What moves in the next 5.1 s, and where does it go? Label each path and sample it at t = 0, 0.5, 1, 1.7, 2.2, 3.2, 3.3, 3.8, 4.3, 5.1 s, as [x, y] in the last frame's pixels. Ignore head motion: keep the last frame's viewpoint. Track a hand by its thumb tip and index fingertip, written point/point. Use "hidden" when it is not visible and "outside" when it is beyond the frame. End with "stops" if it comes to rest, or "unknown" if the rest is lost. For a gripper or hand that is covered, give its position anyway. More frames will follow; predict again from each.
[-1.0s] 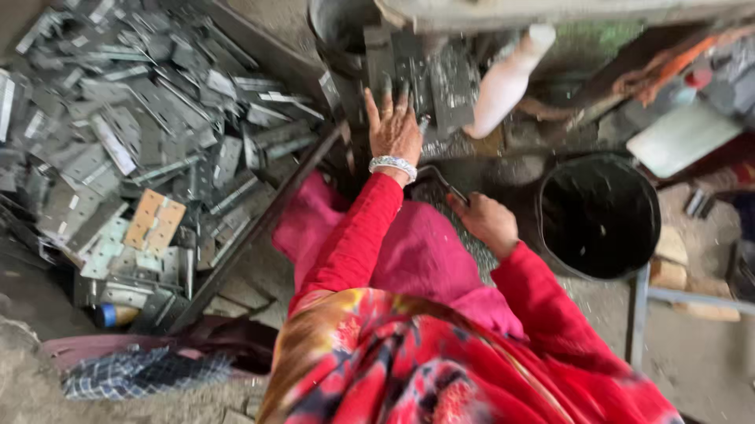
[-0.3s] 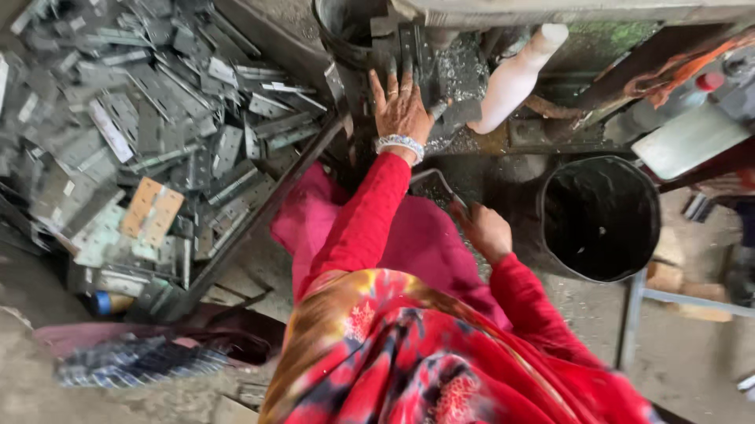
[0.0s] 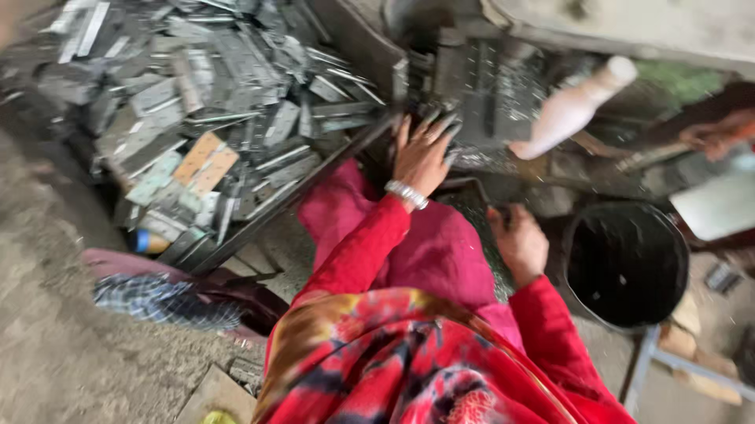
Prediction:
dark steel hinge: hidden hidden hidden [267, 107] [287, 123] [472, 134] [473, 135] [469, 119] [466, 102] [471, 84]
bent metal lever handle: [485, 198] [482, 187] [478, 185] [482, 183] [484, 178] [491, 183] [491, 183] [483, 211] [480, 206] [484, 187]
left hand: [454, 149]/[452, 124] [326, 137]/[323, 124] [333, 138]/[327, 123] [274, 115]/[270, 101] [314, 138]/[295, 127] [460, 166]/[459, 139] [460, 166]/[460, 144] [467, 139]/[460, 125] [463, 137]/[459, 117] [480, 123]/[461, 105]
right hand: [493, 209]/[510, 210] [499, 176]/[514, 176] [493, 181]/[507, 177] [497, 179]/[510, 174] [498, 176]/[511, 174] [494, 190]/[511, 192] [496, 186]/[513, 190] [486, 216]/[505, 222] [483, 213]/[489, 228] [497, 201]/[501, 219]

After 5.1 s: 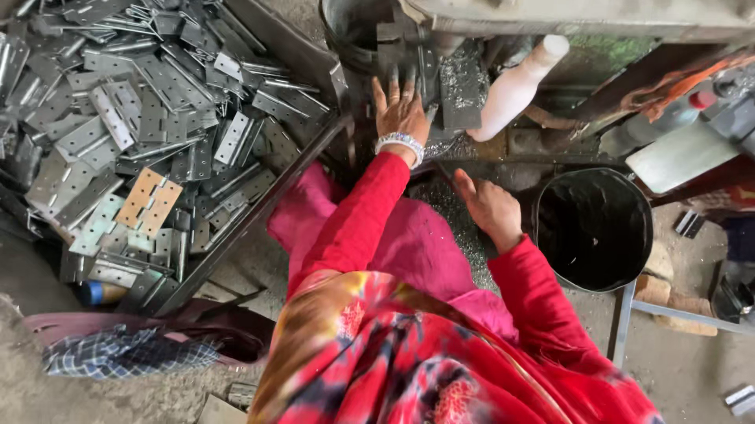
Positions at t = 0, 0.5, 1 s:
dark steel hinge: [420, 73] [412, 67] [411, 54]
bent metal lever handle: [447, 177] [440, 189] [442, 192]
left hand: [435, 113]/[414, 95] [434, 105]/[409, 88] [439, 103]/[410, 68]

